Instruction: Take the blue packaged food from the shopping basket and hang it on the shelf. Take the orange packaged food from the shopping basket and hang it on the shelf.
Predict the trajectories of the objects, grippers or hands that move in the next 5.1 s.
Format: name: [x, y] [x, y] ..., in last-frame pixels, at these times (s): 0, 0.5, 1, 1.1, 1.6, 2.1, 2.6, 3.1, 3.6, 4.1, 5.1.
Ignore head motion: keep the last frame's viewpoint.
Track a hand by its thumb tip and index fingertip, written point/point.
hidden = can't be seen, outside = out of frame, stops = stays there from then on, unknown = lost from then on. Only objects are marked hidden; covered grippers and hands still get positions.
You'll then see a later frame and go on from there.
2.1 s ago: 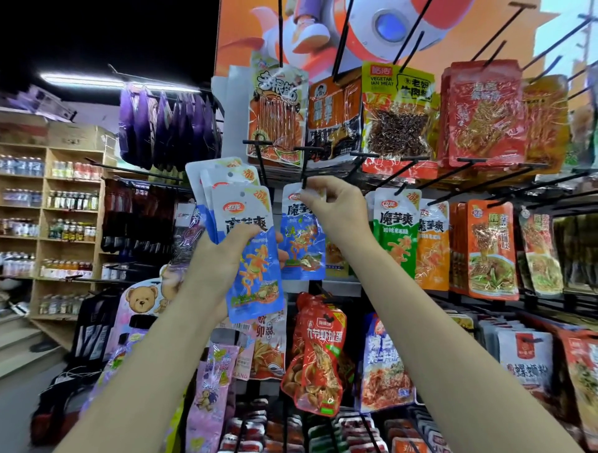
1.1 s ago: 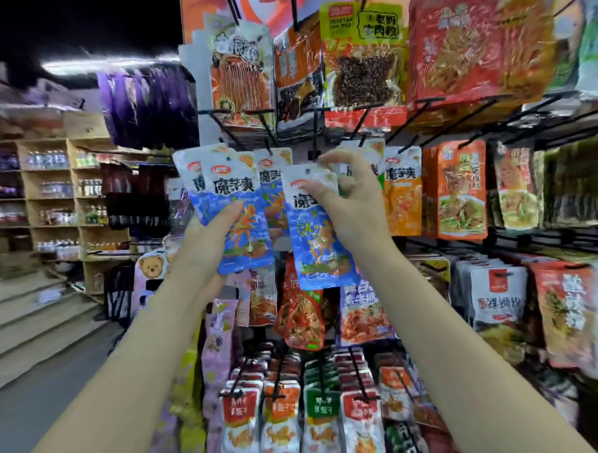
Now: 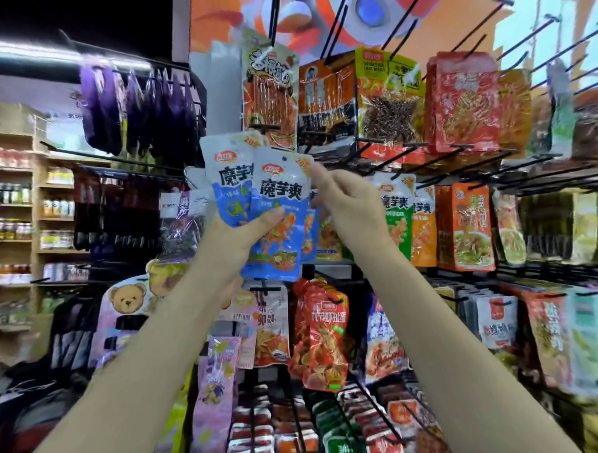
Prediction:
blue konjac snack packet: [278, 215] [321, 213] [312, 209] [315, 211] [312, 221] hidden hidden hidden hidden hidden hidden
blue konjac snack packet: [235, 187] [254, 221] [253, 220] [256, 220] [273, 220] [320, 211] [310, 217] hidden hidden hidden hidden
blue konjac snack packet: hidden [220, 203] [217, 201] [219, 203] [238, 198] [256, 216] [264, 221] [312, 216] [305, 212] [307, 218] hidden
left hand: [284, 213]/[284, 207] [255, 210]/[262, 211] [258, 213]/[257, 210] [259, 215]/[261, 211] [277, 218]/[265, 205] [258, 210]/[268, 218] [269, 216]/[271, 220] [320, 218]/[294, 162] [316, 216]/[302, 171] [297, 229]/[295, 185] outside
right hand: [313, 168]/[311, 196] [311, 168]/[322, 154] [303, 164]/[307, 155] [304, 168]/[310, 155] [329, 169]/[321, 181] [310, 169]/[324, 151] [305, 177]/[307, 166] [321, 164]/[321, 185] [310, 151]/[305, 170] [308, 219]/[314, 176] outside

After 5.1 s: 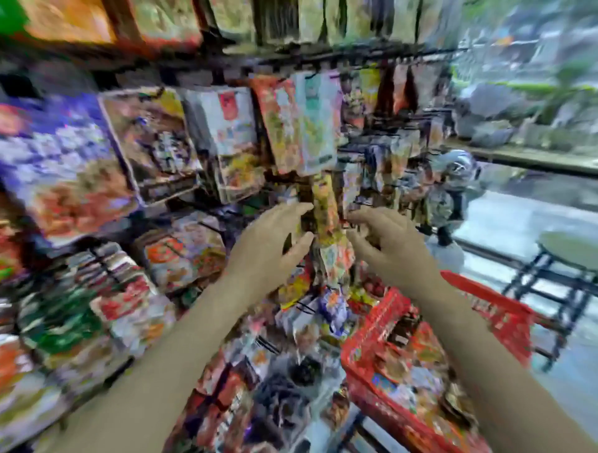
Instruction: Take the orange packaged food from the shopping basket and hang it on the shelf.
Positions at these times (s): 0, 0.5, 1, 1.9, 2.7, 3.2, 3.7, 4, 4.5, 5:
black snack packet: hidden [414, 318] [407, 327] [422, 316] [396, 356] [419, 331] [408, 339] [403, 339] [399, 286] [279, 235]
orange snack packet: hidden hidden hidden hidden hidden hidden hidden hidden [409, 316] [241, 235]
left hand: [311, 232]/[311, 204] [388, 343]/[376, 311] [389, 333]/[377, 304] [390, 333]/[380, 305] [386, 332]/[378, 303] [392, 329]/[382, 299] [394, 328]/[381, 302] [391, 331]/[382, 301] [402, 284]/[391, 283] [293, 283]/[286, 265]
right hand: [348, 229]/[349, 222] [407, 335]/[410, 330] [407, 336]/[421, 341] [423, 314]/[436, 321] [396, 358]/[404, 359] [421, 334]/[438, 325] [409, 340]/[428, 339] [404, 341]/[420, 337] [402, 288]/[401, 282] [259, 231]/[271, 227]

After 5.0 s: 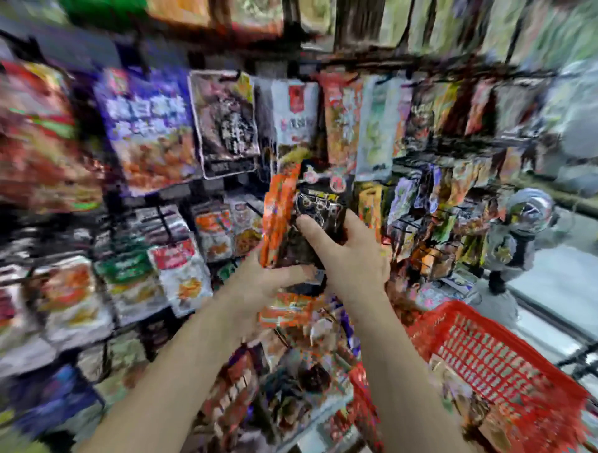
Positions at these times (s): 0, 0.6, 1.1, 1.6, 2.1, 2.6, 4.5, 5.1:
black snack packet: [316, 229] [196, 49] [283, 58] outside outside hidden hidden hidden
orange snack packet: [281, 219] [97, 83] outside outside outside outside outside outside
left hand: [319, 276]/[316, 258] [126, 99]/[98, 66] [256, 13]/outside outside outside outside outside outside
right hand: [298, 219]/[309, 219] [165, 40]/outside outside outside outside outside outside outside

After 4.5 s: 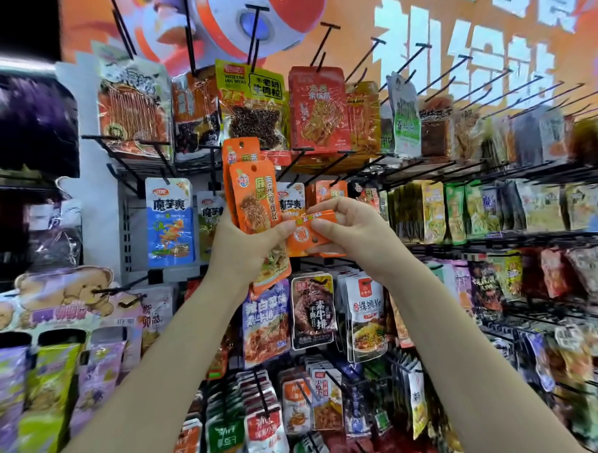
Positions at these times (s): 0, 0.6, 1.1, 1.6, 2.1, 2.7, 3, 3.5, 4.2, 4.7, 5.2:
orange snack packet: [310, 232] [330, 236] [362, 224] [352, 212] [347, 218] hidden hidden hidden hidden hidden hidden
orange snack packet: [261, 224] [275, 225] [308, 223] [318, 219] [317, 215] [345, 211] [347, 214] [354, 220] hidden hidden hidden
orange snack packet: hidden hidden hidden hidden [284, 208] [303, 224] [312, 221] [320, 218] [349, 216] [343, 218] hidden
orange snack packet: [240, 173] [247, 180] [284, 178] [284, 192] [281, 175] [284, 184] [285, 188] [297, 191] [305, 216] [315, 219] [341, 213]
left hand: [296, 223]/[267, 200] [304, 213]/[290, 204] [318, 201]/[307, 206] [321, 207]/[316, 201] [318, 204]/[311, 197] [308, 203]/[308, 201] [321, 196]/[308, 195] [339, 195]/[315, 194] [303, 206]/[310, 208] [311, 209]/[317, 209] [342, 208]/[326, 172]
right hand: [313, 223]/[311, 217] [335, 221]/[326, 205] [356, 178]/[358, 201] [346, 171]/[352, 189] [353, 167]/[357, 174] [346, 172]/[345, 192] [348, 179]/[351, 198] [348, 172]/[344, 188] [352, 176]/[354, 199] [346, 180]/[351, 196] [349, 173]/[349, 190]

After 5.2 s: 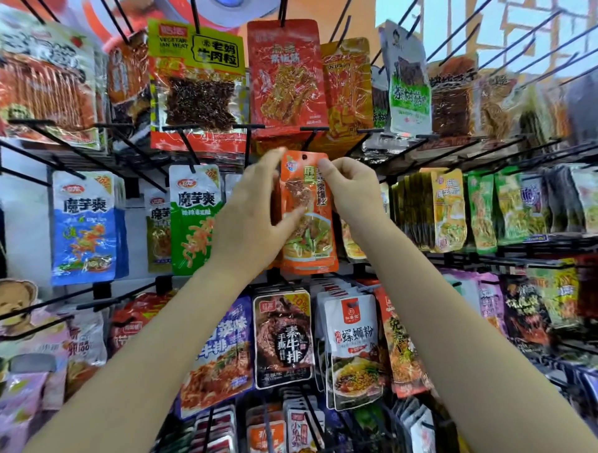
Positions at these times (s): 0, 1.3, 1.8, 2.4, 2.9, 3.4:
left hand: [306, 206]/[284, 157] [328, 230]/[320, 191] outside outside outside outside
right hand: [320, 159]/[321, 182] [342, 227]/[349, 195] outside outside outside outside

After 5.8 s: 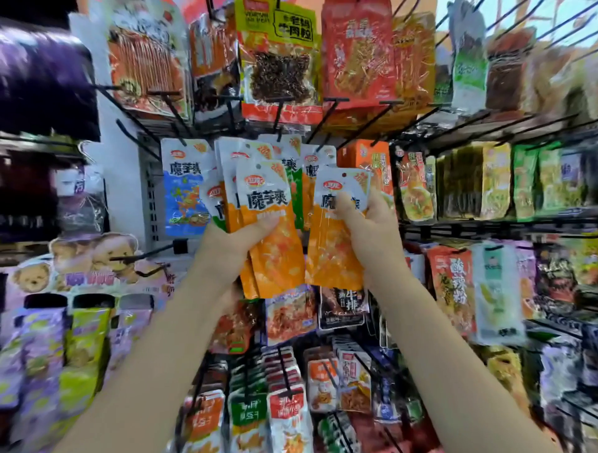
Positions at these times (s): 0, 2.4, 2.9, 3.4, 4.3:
orange and white konjac packet: [271, 229] hidden hidden [331, 163] hidden
orange and white konjac packet: hidden hidden hidden [308, 211] [334, 177]
bunch of orange and green konjac packets: [235, 205] hidden hidden [273, 182] [274, 192]

